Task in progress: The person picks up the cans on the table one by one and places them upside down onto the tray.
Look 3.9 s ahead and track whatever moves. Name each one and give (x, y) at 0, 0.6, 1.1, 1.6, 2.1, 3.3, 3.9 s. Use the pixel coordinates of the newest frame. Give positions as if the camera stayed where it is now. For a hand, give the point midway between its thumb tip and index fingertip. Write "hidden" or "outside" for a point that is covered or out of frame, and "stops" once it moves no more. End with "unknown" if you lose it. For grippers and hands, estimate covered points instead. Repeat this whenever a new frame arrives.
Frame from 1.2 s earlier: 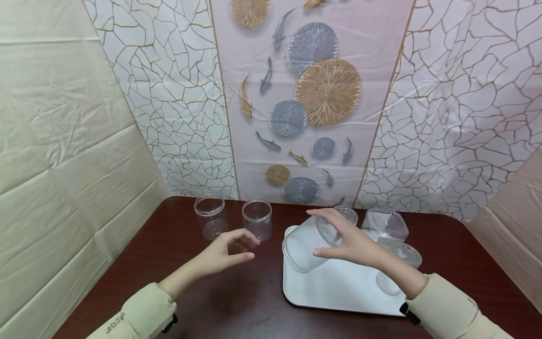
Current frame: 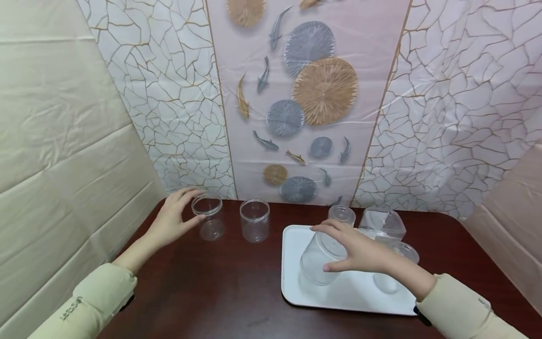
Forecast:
wide clear plastic can: (324, 256) (333, 262) (338, 265) (343, 265) stops
left hand: (211, 204) (207, 193) (209, 186) (211, 191) (216, 192) (228, 198) (229, 200)
right hand: (322, 246) (330, 252) (334, 254) (339, 257) (337, 260) (338, 262) (330, 246)

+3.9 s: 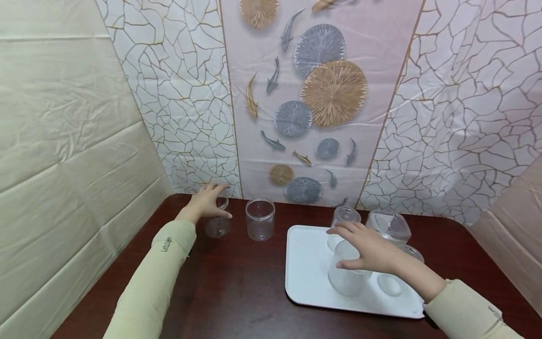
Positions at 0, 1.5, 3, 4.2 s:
tall clear plastic can: (216, 216) (214, 215) (206, 188) (214, 191)
left hand: (236, 199) (230, 207) (212, 181) (214, 185)
right hand: (336, 246) (337, 241) (338, 233) (351, 208)

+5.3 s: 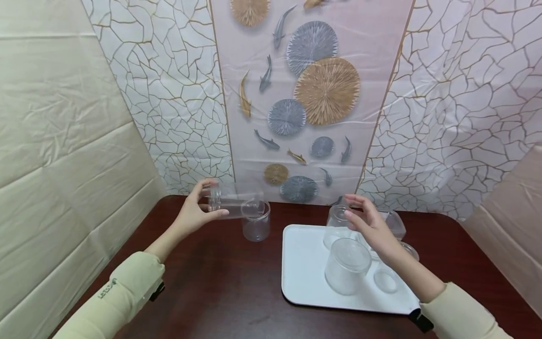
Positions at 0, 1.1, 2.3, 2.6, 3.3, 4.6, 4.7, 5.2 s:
tall clear plastic can: (236, 202) (260, 218) (294, 236) (301, 237) (308, 233) (305, 230) stops
left hand: (228, 196) (251, 211) (283, 228) (289, 229) (293, 226) (288, 232) (287, 232) (277, 230)
right hand: (351, 202) (350, 199) (336, 209) (332, 209) (325, 210) (323, 211) stops

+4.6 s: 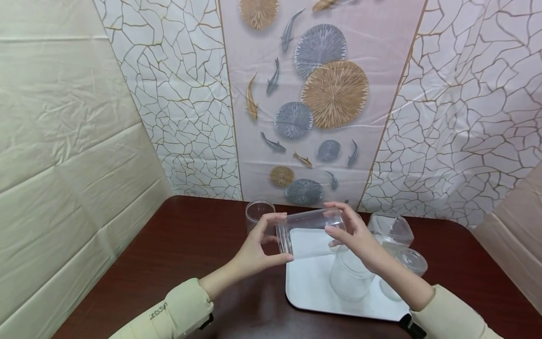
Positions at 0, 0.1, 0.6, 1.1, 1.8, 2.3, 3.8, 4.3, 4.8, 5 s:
left hand: (294, 236) (293, 236) (282, 233) (267, 241) (244, 247) (241, 248) (249, 254) stops
right hand: (329, 214) (329, 214) (326, 212) (325, 209) (314, 212) (309, 218) (304, 225) stops

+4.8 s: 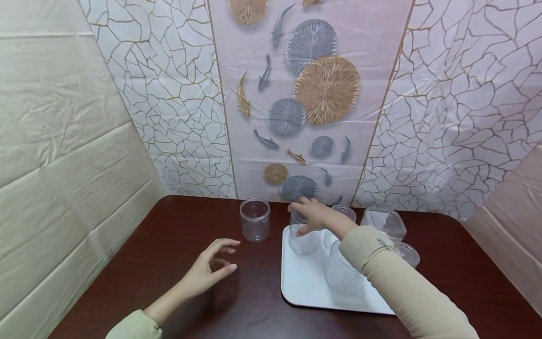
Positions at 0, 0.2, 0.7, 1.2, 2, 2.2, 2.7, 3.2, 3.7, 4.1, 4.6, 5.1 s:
left hand: (244, 253) (246, 253) (247, 253) (251, 252) (261, 234) (264, 228) (260, 208) (261, 199) (266, 200) (269, 204) (272, 207) (275, 209)
right hand: (298, 222) (297, 221) (294, 215) (298, 207) (308, 197) (310, 198) (316, 202) (327, 209) (331, 208) (330, 214) (330, 219) (329, 219)

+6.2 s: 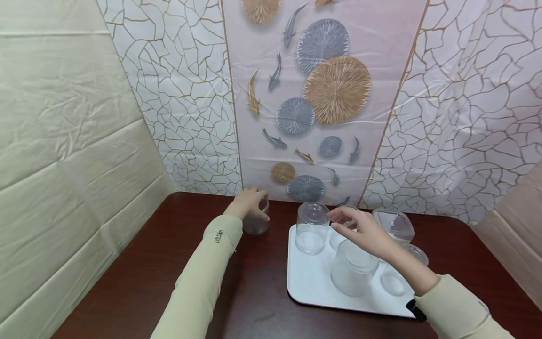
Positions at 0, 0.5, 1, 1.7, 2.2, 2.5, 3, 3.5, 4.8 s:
medium clear plastic can: (256, 215) (257, 199) (259, 185) (262, 175) (264, 176) (265, 177) (277, 182) (294, 188) (314, 207)
left hand: (274, 208) (268, 191) (267, 178) (264, 169) (263, 167) (264, 168) (274, 172) (289, 179) (306, 201)
right hand: (335, 220) (333, 217) (337, 211) (348, 200) (346, 198) (345, 197) (341, 190) (335, 182) (327, 196)

